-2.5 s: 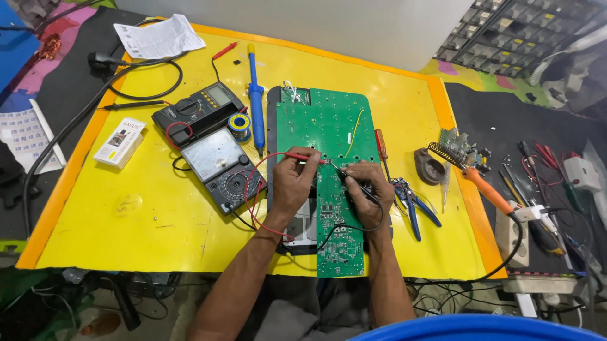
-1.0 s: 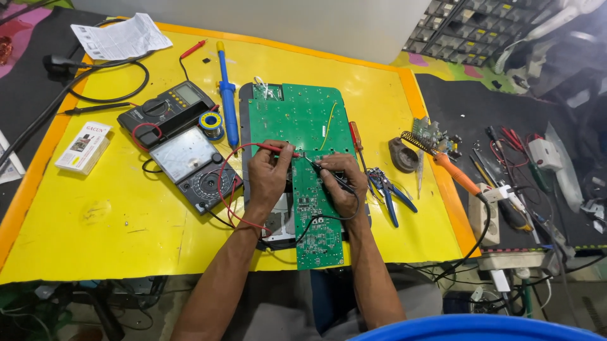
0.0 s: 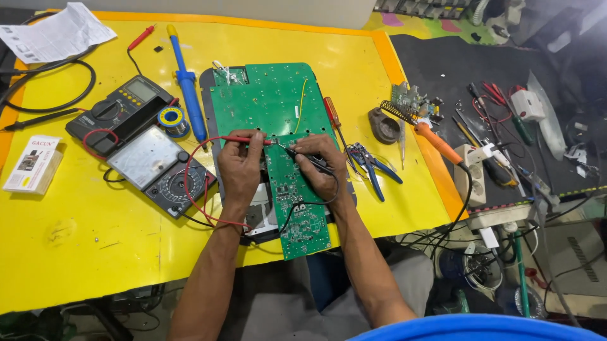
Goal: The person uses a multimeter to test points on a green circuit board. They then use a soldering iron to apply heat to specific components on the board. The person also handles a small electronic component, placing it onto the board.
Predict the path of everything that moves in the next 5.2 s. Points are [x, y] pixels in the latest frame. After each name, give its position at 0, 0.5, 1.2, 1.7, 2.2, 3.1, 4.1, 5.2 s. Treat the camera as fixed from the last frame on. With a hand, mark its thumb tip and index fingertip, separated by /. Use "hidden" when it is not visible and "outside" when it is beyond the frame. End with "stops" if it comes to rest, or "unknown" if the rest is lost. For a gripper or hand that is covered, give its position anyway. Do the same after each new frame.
red multimeter probe: [247, 140] [249, 139] [248, 140] [247, 139] [246, 141] [258, 159] [258, 160] [234, 151]
black multimeter probe: [312, 162] [313, 161] [312, 160] [310, 161] [309, 160] [282, 163] [271, 162] [339, 140]
orange-handled soldering iron: [436, 141] [436, 141] [436, 141] [436, 141] [436, 141] [436, 141] [423, 117] [413, 113]
soldering iron stand with coil holder: [386, 124] [386, 124] [386, 124] [386, 124] [386, 124] [386, 124] [378, 108] [375, 107]
left hand: [258, 134]/[264, 137] [261, 136]/[264, 138] [259, 136]/[264, 141] [259, 136]/[264, 140] [258, 136]/[263, 140] [271, 143]/[276, 128] [274, 142]/[276, 127] [248, 139]/[247, 117]
right hand: [295, 154]/[296, 151] [296, 152]/[296, 149] [296, 153]/[296, 149] [296, 153]/[295, 148] [295, 154]/[294, 149] [336, 154]/[337, 141] [376, 122]/[391, 111] [325, 140]/[327, 128]

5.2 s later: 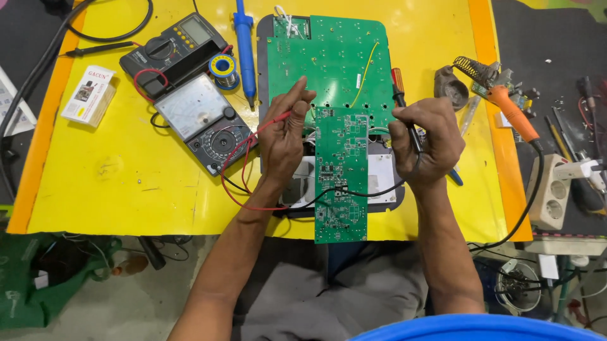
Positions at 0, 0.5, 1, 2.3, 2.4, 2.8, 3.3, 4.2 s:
red multimeter probe: [283, 117] [293, 113] [314, 129] stops
black multimeter probe: [410, 127] [397, 130] [388, 146] [385, 156] stops
left hand: [301, 106]/[304, 80] [316, 110]/[318, 91] [340, 132]/[339, 120] [337, 134]/[340, 129] stops
right hand: [392, 123]/[397, 108] [382, 129]/[383, 112] [372, 141]/[370, 125] [360, 145]/[359, 142] stops

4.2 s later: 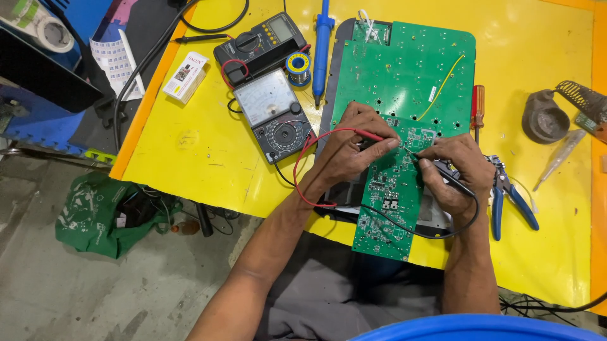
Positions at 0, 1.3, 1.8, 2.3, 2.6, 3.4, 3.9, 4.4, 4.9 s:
black multimeter probe: [445, 174] [447, 176] [447, 176] [447, 175] [446, 174] [448, 174] [457, 181] stops
left hand: [397, 141]/[401, 137] [400, 139]/[403, 137] [401, 140]/[406, 135] [403, 142]/[406, 136] [403, 142]/[406, 136] [405, 141]/[408, 136] [406, 146]/[410, 143] stops

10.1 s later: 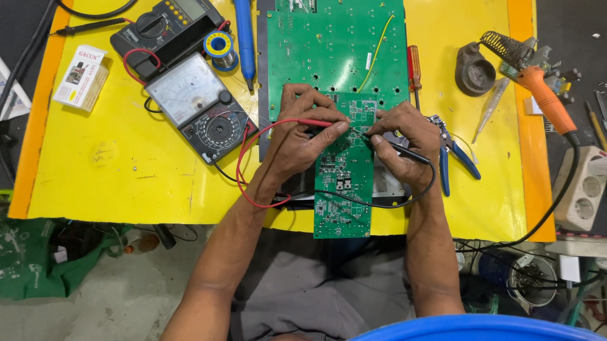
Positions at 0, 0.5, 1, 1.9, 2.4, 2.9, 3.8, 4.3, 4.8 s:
red multimeter probe: [322, 123] [321, 123] [323, 123] [323, 123] [323, 128] [346, 169] [254, 185] [201, 194] [201, 194]
black multimeter probe: [400, 148] [401, 149] [400, 150] [400, 149] [402, 150] [353, 133] [189, 86] [233, 152] hidden
left hand: [346, 125]/[350, 123] [346, 125]/[351, 121] [347, 125]/[349, 121] [347, 125]/[350, 120] [343, 118]/[352, 111] [329, 129]/[341, 110] [164, 142]/[161, 71] [274, 120]/[273, 105] [217, 123]/[228, 95]
right hand: [372, 135]/[368, 132] [373, 134]/[369, 131] [372, 134]/[369, 132] [371, 136]/[370, 132] [377, 135]/[375, 129] [383, 130]/[395, 110] [523, 85]/[505, 94] [556, 98]/[542, 83] [537, 127]/[531, 124]

